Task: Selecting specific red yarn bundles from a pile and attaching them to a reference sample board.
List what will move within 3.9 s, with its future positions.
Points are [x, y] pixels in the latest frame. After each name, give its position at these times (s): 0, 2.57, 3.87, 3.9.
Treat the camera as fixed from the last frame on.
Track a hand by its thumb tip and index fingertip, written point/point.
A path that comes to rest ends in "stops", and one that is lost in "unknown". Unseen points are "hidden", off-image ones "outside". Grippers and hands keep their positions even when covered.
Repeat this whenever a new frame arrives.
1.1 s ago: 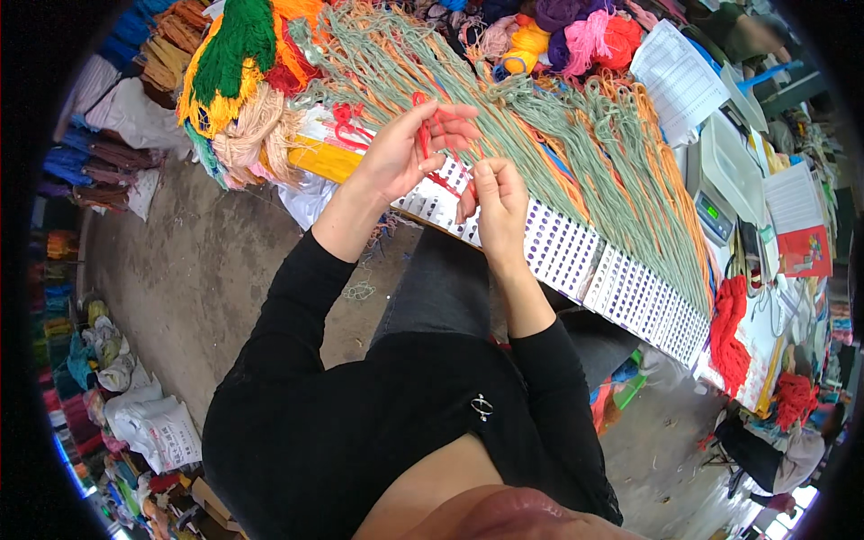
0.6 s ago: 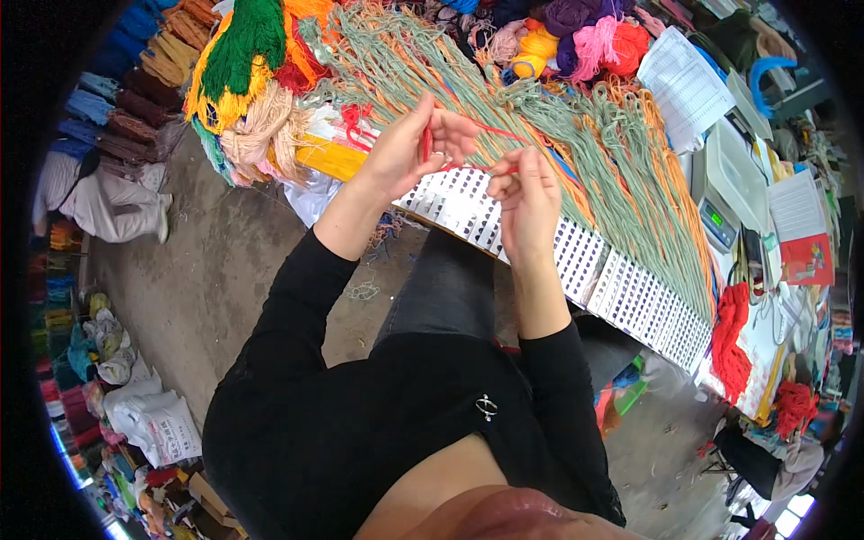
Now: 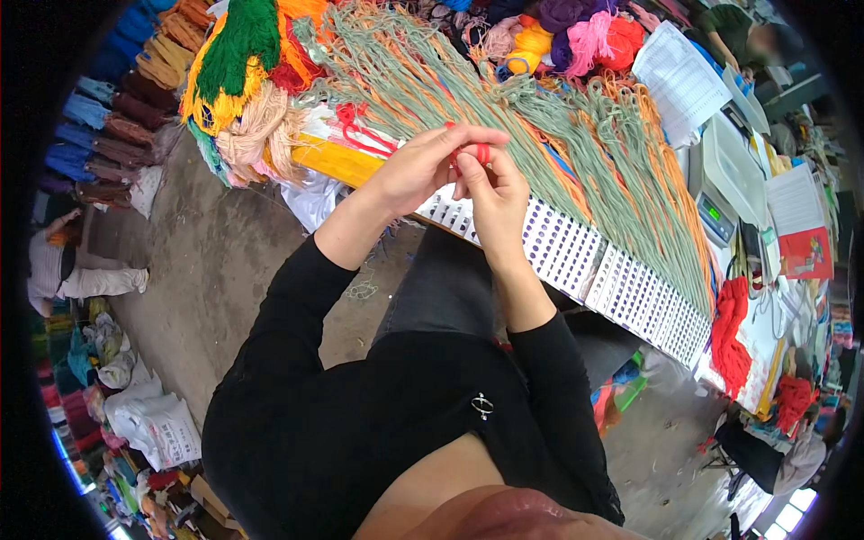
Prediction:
red yarn strand: [475, 154] [661, 262] [533, 222] [533, 222]
left hand: [460, 120]/[501, 141] [211, 18]/[219, 10] [396, 143]/[405, 147] [398, 143]/[406, 145]
right hand: [463, 159]/[460, 157] [798, 319]/[792, 326] [419, 143]/[418, 150] [421, 143]/[420, 149]

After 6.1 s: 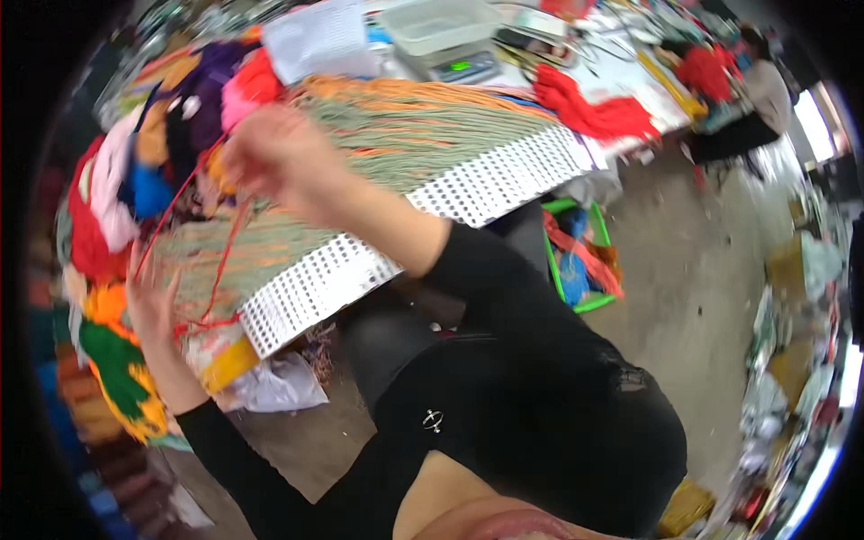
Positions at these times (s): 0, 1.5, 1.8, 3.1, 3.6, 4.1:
thick red yarn bundle: [594, 111] [618, 116] [630, 112] hidden hidden [178, 437]
thin red yarn bundle: hidden hidden hidden [602, 138] [682, 107] [620, 127]
red yarn strand: [227, 250] [634, 169] [628, 166] hidden hidden hidden
left hand: [126, 266]/[138, 243] [600, 106]/[594, 95] [631, 95]/[629, 94] unknown
right hand: [247, 127]/[242, 145] [626, 96]/[633, 99] [631, 110]/[630, 101] [610, 98]/[615, 106] [681, 79]/[681, 73] [728, 130]/[726, 125]

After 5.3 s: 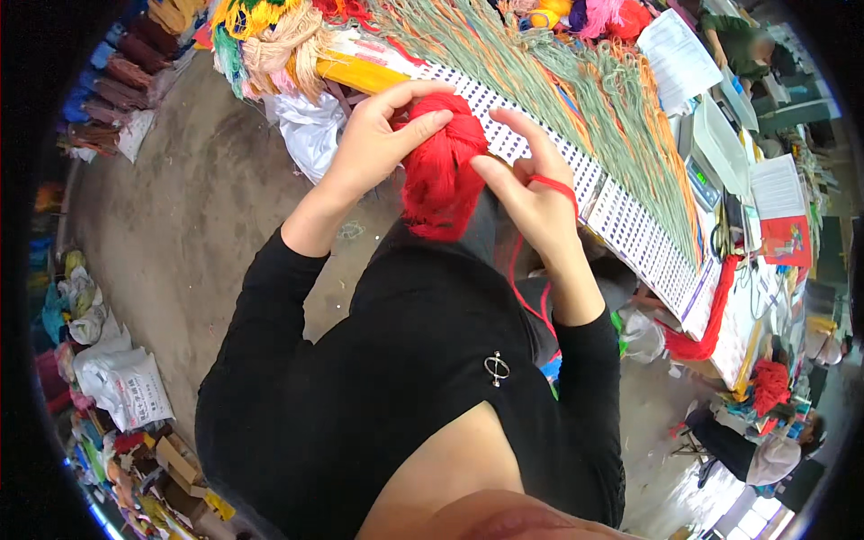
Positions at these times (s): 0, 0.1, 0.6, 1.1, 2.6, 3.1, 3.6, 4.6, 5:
thick red yarn bundle: [443, 159] [448, 167] [417, 125] [432, 127] hidden hidden hidden [459, 53] [462, 49]
red yarn strand: [518, 277] [531, 279] [539, 182] [526, 261] hidden hidden hidden [549, 92] [558, 87]
left hand: [448, 116]/[453, 94] [455, 127]/[461, 109] [392, 87]/[403, 71] [361, 116]/[380, 116] unknown
right hand: [486, 160]/[500, 124] [479, 154]/[486, 116] [458, 115]/[450, 96] [491, 75]/[470, 80] unknown

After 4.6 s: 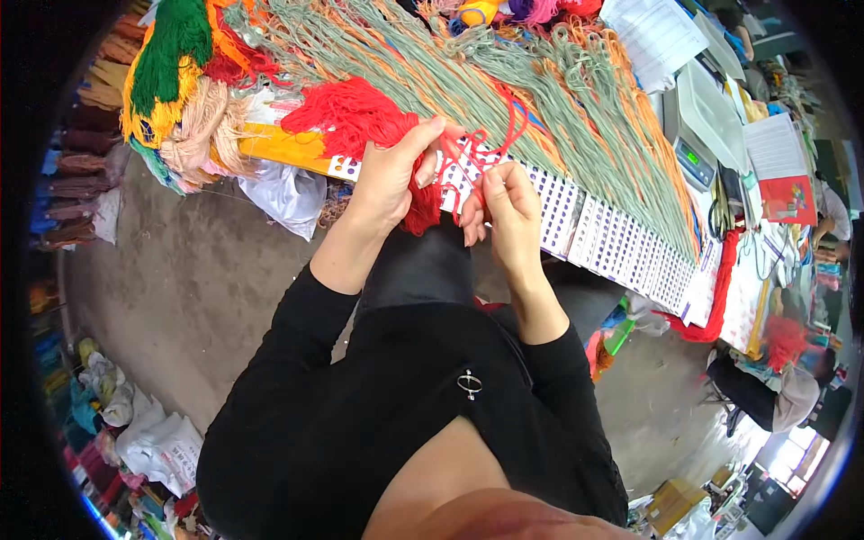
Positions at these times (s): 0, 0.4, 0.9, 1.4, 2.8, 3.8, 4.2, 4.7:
thick red yarn bundle: [367, 124] [369, 120] [375, 124] [381, 153] [271, 110] [269, 95] [266, 104] [272, 96]
red yarn strand: [493, 142] [502, 134] [508, 130] [488, 150] [537, 184] [486, 155] [320, 91] hidden
left hand: [433, 121]/[456, 131] [426, 113]/[459, 130] [432, 115]/[487, 134] [359, 81]/[379, 126] [334, 108]/[353, 122] [333, 94]/[350, 86] [252, 51]/[258, 51] [340, 65]/[370, 74]
right hand: [492, 171]/[482, 184] [493, 170]/[474, 181] [468, 156]/[461, 167] [528, 160]/[517, 162] [380, 116]/[381, 122] [378, 115]/[388, 109] [358, 130]/[378, 114] [363, 105]/[369, 100]

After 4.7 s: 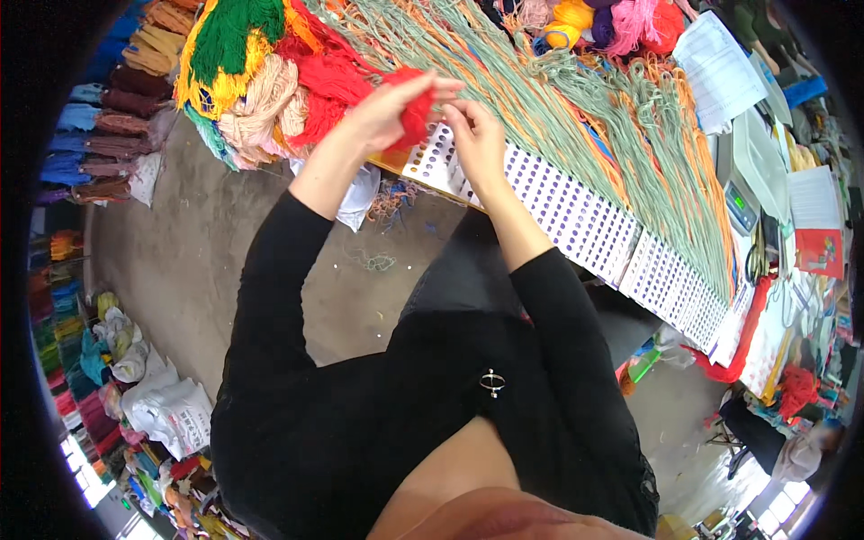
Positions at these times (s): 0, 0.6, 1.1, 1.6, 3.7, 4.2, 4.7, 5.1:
thick red yarn bundle: [354, 88] [374, 88] [376, 86] [376, 86] [378, 86] [346, 72] [295, 58] [356, 94]
red yarn strand: hidden [475, 116] [478, 121] [478, 121] [466, 123] [621, 136] [681, 264] [596, 212]
left hand: [428, 68]/[455, 82] [442, 63]/[476, 72] [449, 61]/[481, 71] [448, 64]/[480, 73] [449, 65]/[474, 90] [272, 4]/[256, 25] outside [428, 113]/[440, 131]
right hand: [445, 112]/[450, 108] [499, 115]/[484, 124] [508, 121]/[490, 133] [507, 121]/[492, 133] [477, 130]/[472, 136] [748, 233]/[748, 231] [749, 224]/[747, 213] [470, 130]/[469, 136]

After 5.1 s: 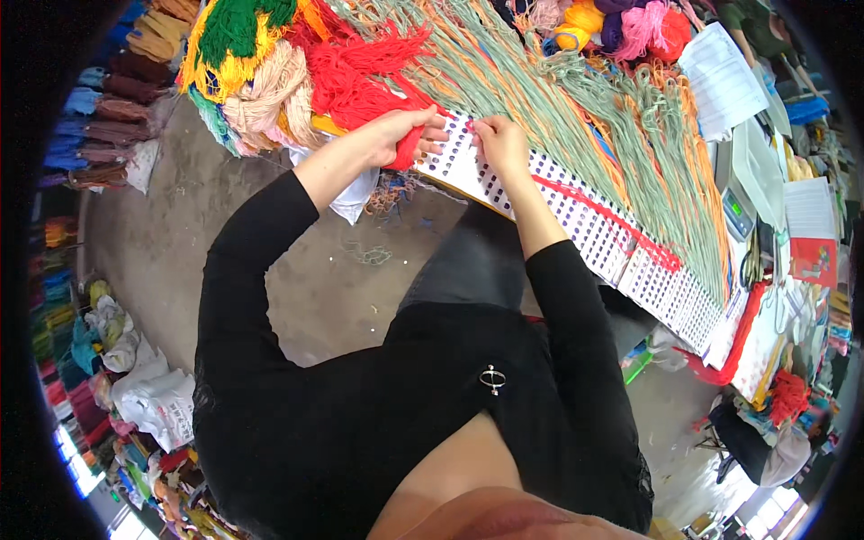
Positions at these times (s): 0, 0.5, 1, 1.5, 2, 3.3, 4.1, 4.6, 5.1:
thick red yarn bundle: [362, 84] [366, 87] [376, 78] [333, 58] [380, 75] [405, 69] [405, 67] [365, 59] [294, 35]
red yarn strand: [597, 211] [597, 210] [559, 196] [413, 85] hidden hidden hidden hidden hidden
red yarn strand: hidden hidden hidden hidden hidden [495, 119] [496, 122] [606, 135] [685, 274]
left hand: [434, 106]/[444, 125] [461, 119]/[457, 127] [460, 115]/[459, 121] outside [463, 78]/[489, 98] [479, 66]/[491, 85] [475, 64]/[493, 85] [297, 4]/[296, 14] outside
right hand: [474, 124]/[473, 131] [471, 120]/[473, 126] [476, 124]/[484, 120] [447, 134]/[468, 123] [459, 106]/[454, 108] [521, 119]/[504, 134] [524, 122]/[506, 133] [711, 216]/[704, 197] [775, 305]/[780, 297]

